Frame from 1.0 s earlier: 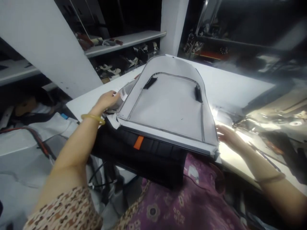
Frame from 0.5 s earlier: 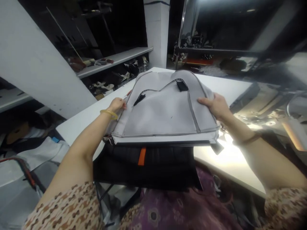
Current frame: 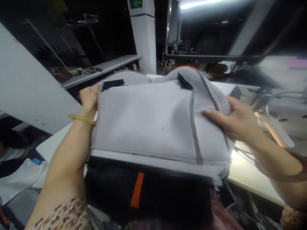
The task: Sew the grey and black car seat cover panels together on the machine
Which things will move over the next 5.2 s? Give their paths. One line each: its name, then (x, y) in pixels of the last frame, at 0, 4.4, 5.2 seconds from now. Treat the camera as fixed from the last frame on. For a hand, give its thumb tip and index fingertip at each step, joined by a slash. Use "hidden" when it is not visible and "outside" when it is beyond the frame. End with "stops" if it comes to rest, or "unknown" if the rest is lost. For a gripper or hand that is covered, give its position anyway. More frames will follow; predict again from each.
grey and black seat cover with orange stripe: hidden (143, 91) (145, 130)
left hand: (100, 88)/(101, 94) (179, 129)/(178, 130) (164, 132)/(160, 134)
right hand: (198, 109)/(205, 108) (180, 152)/(185, 156) (190, 135)/(189, 131)

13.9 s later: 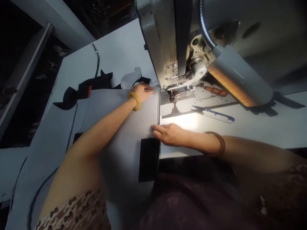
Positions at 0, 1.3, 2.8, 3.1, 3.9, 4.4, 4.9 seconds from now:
grey and black seat cover with orange stripe: (58, 141) (58, 141) (71, 155) (72, 153) (72, 187) (70, 199) (82, 162)
grey panel with black elastic tabs: (120, 144) (119, 144) (132, 147) (132, 147) (132, 158) (135, 162) (136, 158)
left hand: (153, 92)/(152, 90) (150, 94)/(157, 94) (162, 98)/(169, 97) (163, 98)/(168, 98) (167, 134)/(171, 120) (175, 135)/(175, 121) (172, 134)/(174, 120)
right hand: (157, 133)/(157, 135) (159, 133)/(156, 130) (176, 139)/(174, 137) (177, 139)/(175, 137) (169, 190)/(173, 195) (195, 204)/(198, 208) (186, 170)/(191, 175)

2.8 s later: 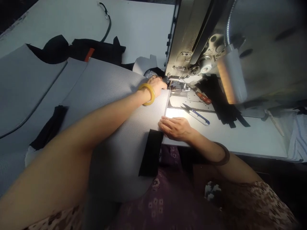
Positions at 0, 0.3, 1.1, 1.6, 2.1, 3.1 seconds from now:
grey and black seat cover with orange stripe: (43, 99) (46, 98) (30, 137) (30, 144) (56, 111) (54, 100)
grey panel with black elastic tabs: (115, 125) (115, 124) (114, 132) (118, 135) (119, 132) (120, 130)
left hand: (159, 87)/(165, 90) (160, 88)/(164, 90) (155, 121)/(161, 110) (161, 124)/(165, 112) (160, 122)/(164, 111) (162, 123)/(166, 111)
right hand: (162, 126)/(160, 125) (163, 126)/(161, 126) (142, 170)/(144, 175) (165, 180)/(165, 184) (164, 153)/(166, 159) (170, 148)/(168, 154)

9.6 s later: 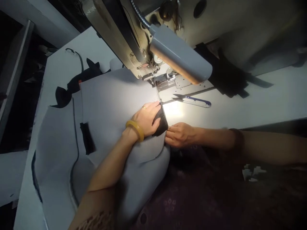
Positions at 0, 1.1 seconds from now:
grey and black seat cover with orange stripe: (67, 147) (61, 132)
grey panel with black elastic tabs: (120, 118) (116, 112)
left hand: (159, 118)/(161, 106) (159, 110)/(158, 106)
right hand: (167, 136)/(174, 140) (164, 128)/(171, 133)

